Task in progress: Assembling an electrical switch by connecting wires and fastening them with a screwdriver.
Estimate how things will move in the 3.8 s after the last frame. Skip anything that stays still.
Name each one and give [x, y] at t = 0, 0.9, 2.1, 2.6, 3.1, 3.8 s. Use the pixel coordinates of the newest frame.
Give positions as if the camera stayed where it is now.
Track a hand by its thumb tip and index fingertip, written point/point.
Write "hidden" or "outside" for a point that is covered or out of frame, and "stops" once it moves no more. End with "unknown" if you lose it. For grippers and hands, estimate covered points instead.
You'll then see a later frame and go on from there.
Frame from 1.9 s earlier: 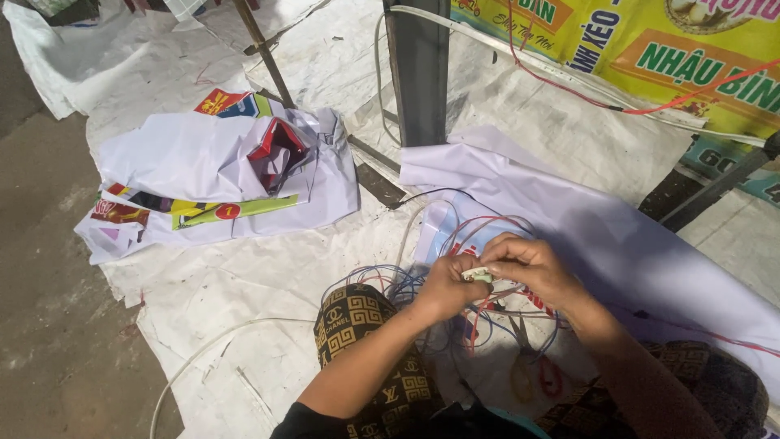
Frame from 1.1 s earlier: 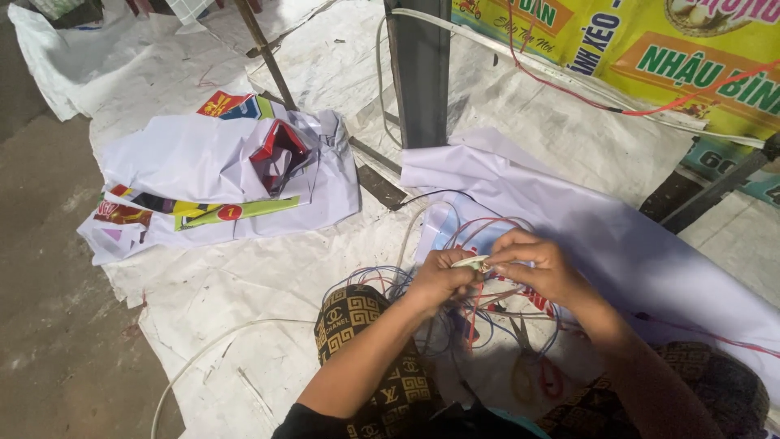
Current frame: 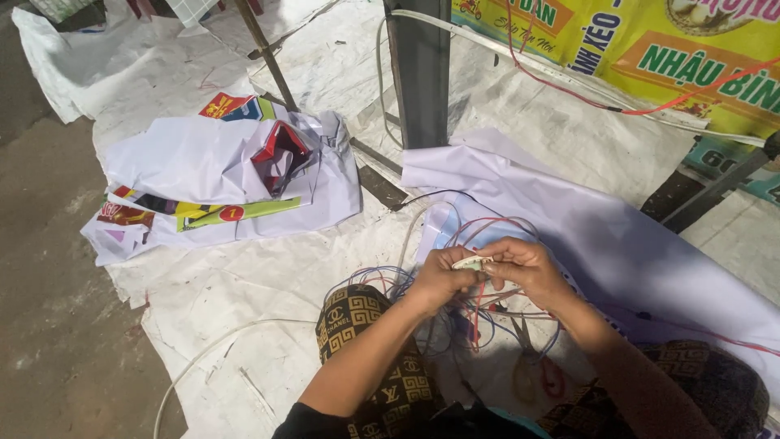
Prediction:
white inline switch body: [472, 263] [481, 257] [481, 247] [479, 247] stops
red and blue wires: [475, 305] [484, 299] [484, 292] [481, 293] [479, 292] [487, 293]
left hand: [481, 278]/[482, 267] [476, 265]/[477, 262] [469, 262]/[481, 234] [474, 256]/[483, 236] [470, 258]/[478, 234] [467, 247]/[474, 240]
right hand: [487, 269]/[479, 250] [491, 260]/[482, 247] [502, 245]/[496, 230] [500, 248]/[494, 233] [498, 246]/[492, 233] [491, 252]/[484, 239]

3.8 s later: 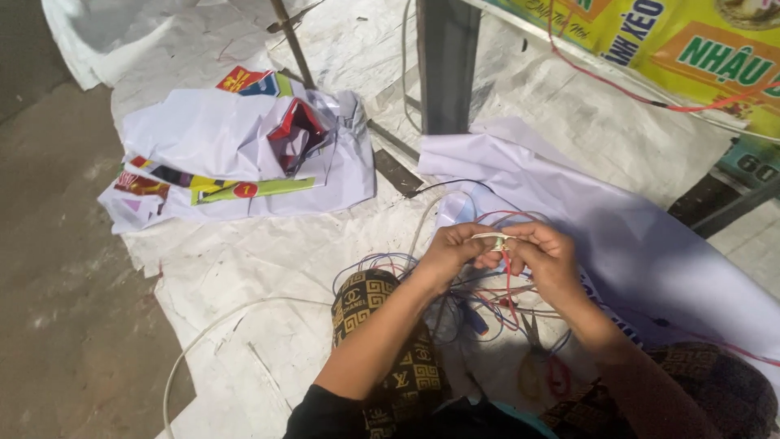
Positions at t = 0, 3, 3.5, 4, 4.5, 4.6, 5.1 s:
white inline switch body: [494, 240] hidden [489, 263] [513, 251] [518, 249] [521, 250] [560, 256]
white switch cover: hidden [359, 304] [454, 262] [509, 248] [513, 247] [516, 247] [556, 255]
red and blue wires: [505, 287] hidden [504, 294] [521, 285] [530, 289] [534, 290] [561, 297]
left hand: [487, 239]/[494, 232] [361, 320]/[353, 312] [450, 261]/[447, 257] [506, 261]/[518, 241] [507, 260]/[522, 244] [511, 260]/[525, 243] [547, 266]/[562, 251]

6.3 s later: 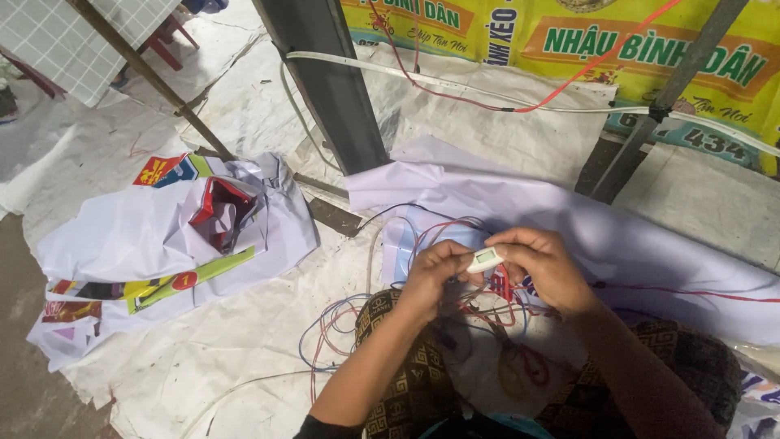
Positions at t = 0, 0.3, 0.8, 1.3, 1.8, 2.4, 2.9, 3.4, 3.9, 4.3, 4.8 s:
white inline switch body: [485, 259] [488, 256] [481, 259] [480, 256] [480, 263] [469, 266] [455, 287] [441, 301] [444, 298] [433, 321] [426, 323]
white switch cover: [485, 263] [488, 261] [481, 264] [481, 260] [478, 268] [465, 266] [453, 285] [439, 297] [442, 294] [432, 318] [425, 320]
red and blue wires: [495, 299] [499, 298] [494, 302] [489, 303] [480, 305] [476, 310] [463, 322] [450, 328] [450, 333] [404, 273] [396, 278]
left hand: [469, 255]/[473, 251] [475, 253]/[477, 253] [474, 257]/[477, 260] [467, 253]/[471, 262] [473, 258]/[463, 271] [470, 282]/[466, 270] [451, 296]/[450, 281] [440, 310]/[442, 296] [439, 311]/[436, 296] [424, 330]/[421, 310] [404, 320]/[402, 317]
right hand: [501, 250]/[488, 244] [504, 242]/[491, 240] [497, 241]/[488, 239] [494, 243]/[484, 239] [494, 246]/[478, 239] [487, 258]/[464, 246] [467, 290]/[455, 264] [448, 304]/[439, 286] [452, 304]/[443, 283] [449, 329]/[436, 309] [450, 334]/[434, 307]

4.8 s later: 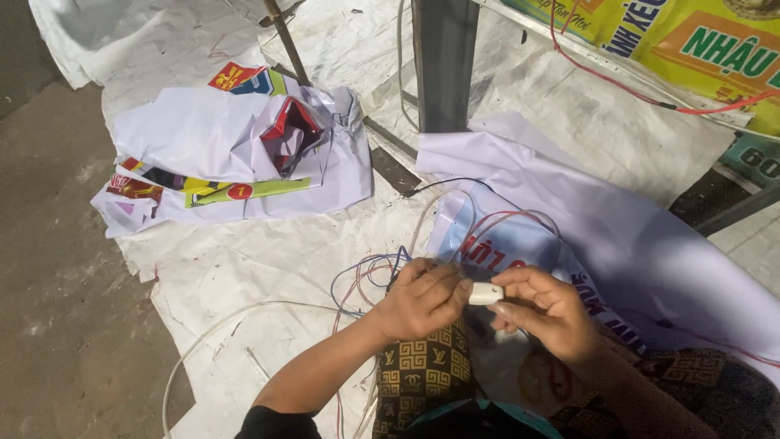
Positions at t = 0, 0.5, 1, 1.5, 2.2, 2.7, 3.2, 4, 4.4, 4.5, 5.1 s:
white inline switch body: [485, 296] [492, 293] [552, 300] [543, 289] [506, 267] [489, 263] [512, 248] [520, 216] [550, 165] [555, 163] [549, 168]
white switch cover: [485, 293] [491, 291] [550, 297] [542, 286] [506, 265] [489, 261] [512, 246] [520, 213] [550, 164] [555, 162] [550, 165]
red and blue wires: [466, 244] [409, 264] [409, 294] [407, 281] [448, 243] [449, 265] [500, 301] [505, 297] [519, 283] [523, 282] [529, 280]
left hand: [467, 287]/[467, 283] [466, 284]/[474, 278] [334, 384]/[335, 383] [367, 406]/[369, 408] [348, 388]/[347, 397] [418, 283]/[419, 286] [503, 252]/[498, 248] [514, 221]/[514, 218] [546, 178]/[545, 174] [551, 176]/[549, 172] [541, 176]/[547, 168]
right hand: [504, 314]/[493, 284] [507, 303]/[502, 285] [571, 302]/[559, 295] [562, 289]/[557, 273] [526, 273]/[528, 252] [499, 268]/[504, 250] [515, 255]/[521, 236] [523, 233]/[527, 221] [558, 181]/[559, 174] [564, 178]/[564, 173] [594, 181]/[590, 184]

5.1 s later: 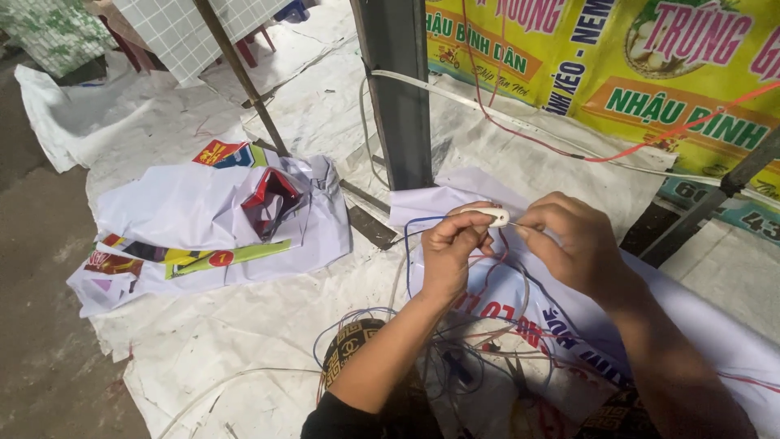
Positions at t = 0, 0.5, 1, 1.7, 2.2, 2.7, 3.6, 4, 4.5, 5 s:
white inline switch body: [490, 218] [491, 226] [493, 234] [476, 232] [477, 239] [479, 241] stops
white switch cover: [490, 216] [491, 224] [493, 233] [476, 229] [477, 238] [479, 240] stops
left hand: [484, 225]/[489, 218] [484, 236]/[485, 231] [493, 242]/[488, 231] [475, 237]/[471, 222] [478, 243]/[475, 227] [479, 247]/[476, 230] [468, 243]/[470, 228] [474, 244]/[475, 230] [474, 237]/[471, 226] [481, 239]/[478, 223]
right hand: [525, 227]/[522, 229] [514, 232]/[516, 238] [519, 241]/[527, 246] [504, 235]/[495, 231] [496, 243]/[502, 246] [495, 248]/[497, 245] [492, 258]/[487, 234] [493, 253]/[488, 241] [500, 252]/[491, 231] [507, 250]/[499, 229]

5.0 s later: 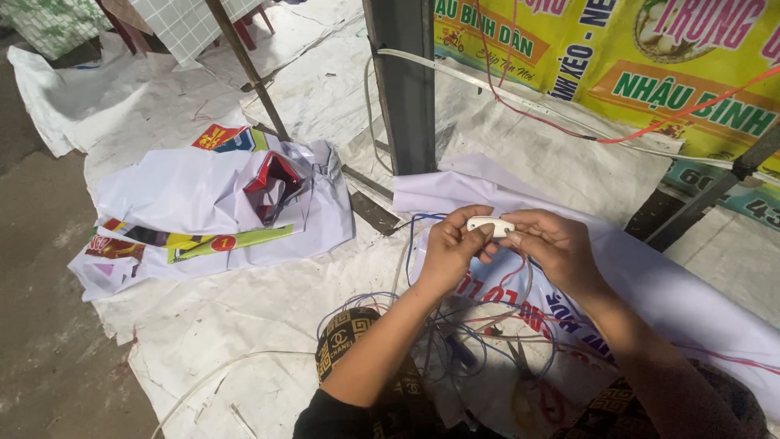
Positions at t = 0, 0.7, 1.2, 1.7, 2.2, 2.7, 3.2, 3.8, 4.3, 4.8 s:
left hand: [488, 228]/[485, 211] [488, 226]/[482, 214] [501, 233]/[490, 220] stops
right hand: [514, 239]/[506, 218] [516, 239]/[510, 225] [510, 237]/[504, 235] [513, 232]/[508, 230] [510, 230]/[505, 229] [513, 232]/[511, 234] [518, 228]/[517, 227] [518, 230]/[514, 231] [517, 235]/[515, 245] [511, 244]/[511, 232]

